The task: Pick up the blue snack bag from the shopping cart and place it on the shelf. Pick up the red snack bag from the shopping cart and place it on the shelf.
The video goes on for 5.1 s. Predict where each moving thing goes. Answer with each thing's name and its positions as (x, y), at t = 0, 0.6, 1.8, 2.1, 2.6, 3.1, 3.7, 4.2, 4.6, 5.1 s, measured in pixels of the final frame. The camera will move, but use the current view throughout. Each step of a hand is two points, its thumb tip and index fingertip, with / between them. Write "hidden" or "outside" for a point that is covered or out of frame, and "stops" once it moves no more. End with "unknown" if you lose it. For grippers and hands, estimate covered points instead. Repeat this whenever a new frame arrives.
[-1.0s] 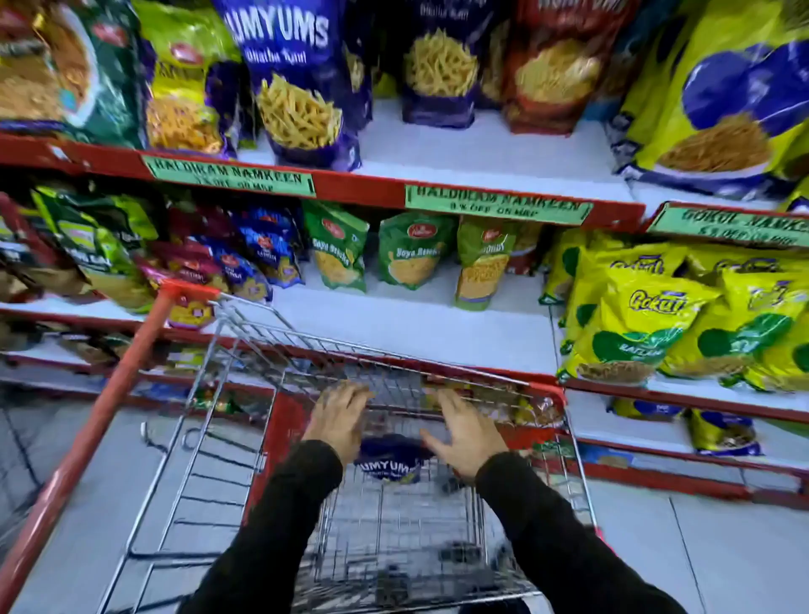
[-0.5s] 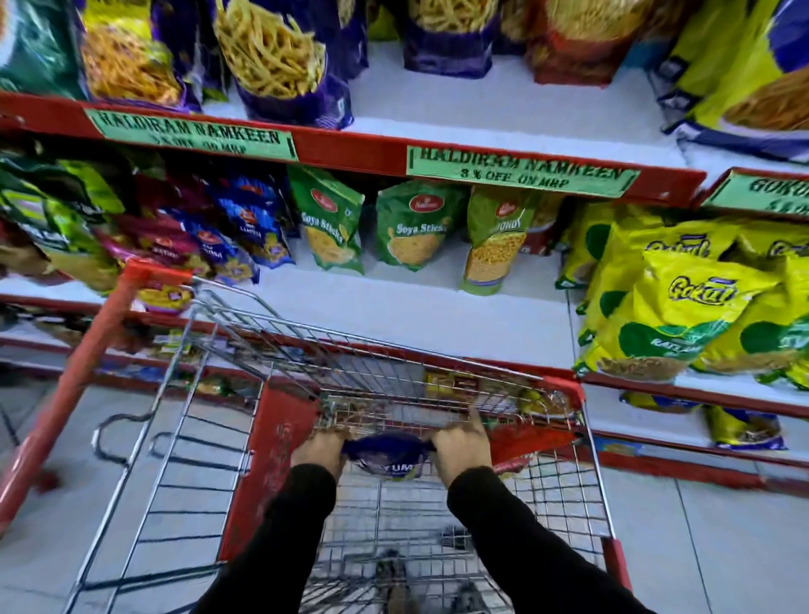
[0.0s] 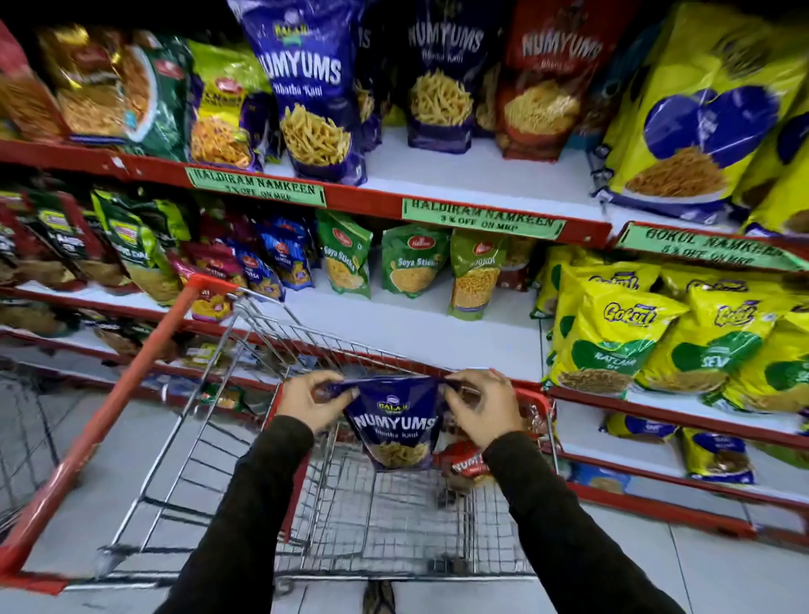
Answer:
blue Numyums snack bag: (394, 423) (440, 149) (443, 95) (431, 106) (421, 109) stops
red Numyums snack bag: (465, 463) (465, 463) (465, 463) (465, 463) (465, 463) (488, 441) (498, 440) (588, 293) (647, 75) (614, 42)
left hand: (354, 397)/(349, 390) (390, 42)/(382, 58) (401, 106)/(397, 121) (389, 117)/(379, 135) (412, 231)/(414, 205) (438, 473)/(438, 433) (452, 415)/(449, 418) (497, 237)/(497, 228) (555, 36)/(564, 46) (548, 28)/(544, 40)
right hand: (443, 386)/(444, 382) (527, 33)/(534, 51) (482, 84)/(466, 106) (459, 116)/(450, 136) (503, 227)/(496, 230) (534, 454)/(520, 423) (536, 419)/(540, 413) (626, 247)/(642, 243) (702, 39)/(705, 40) (669, 18)/(683, 7)

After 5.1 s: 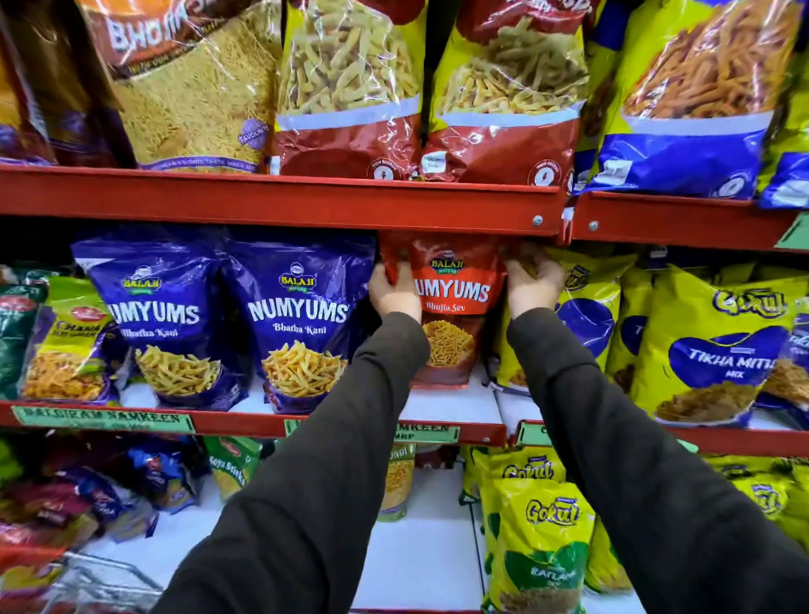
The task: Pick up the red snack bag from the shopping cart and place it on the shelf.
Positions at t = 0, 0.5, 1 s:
red Numyums snack bag: (445, 308) (437, 303) (438, 336)
left hand: (404, 264)/(405, 270) (401, 306)/(400, 320) (392, 350)/(387, 355)
right hand: (501, 257)/(508, 250) (477, 312)/(471, 325) (480, 355)/(467, 377)

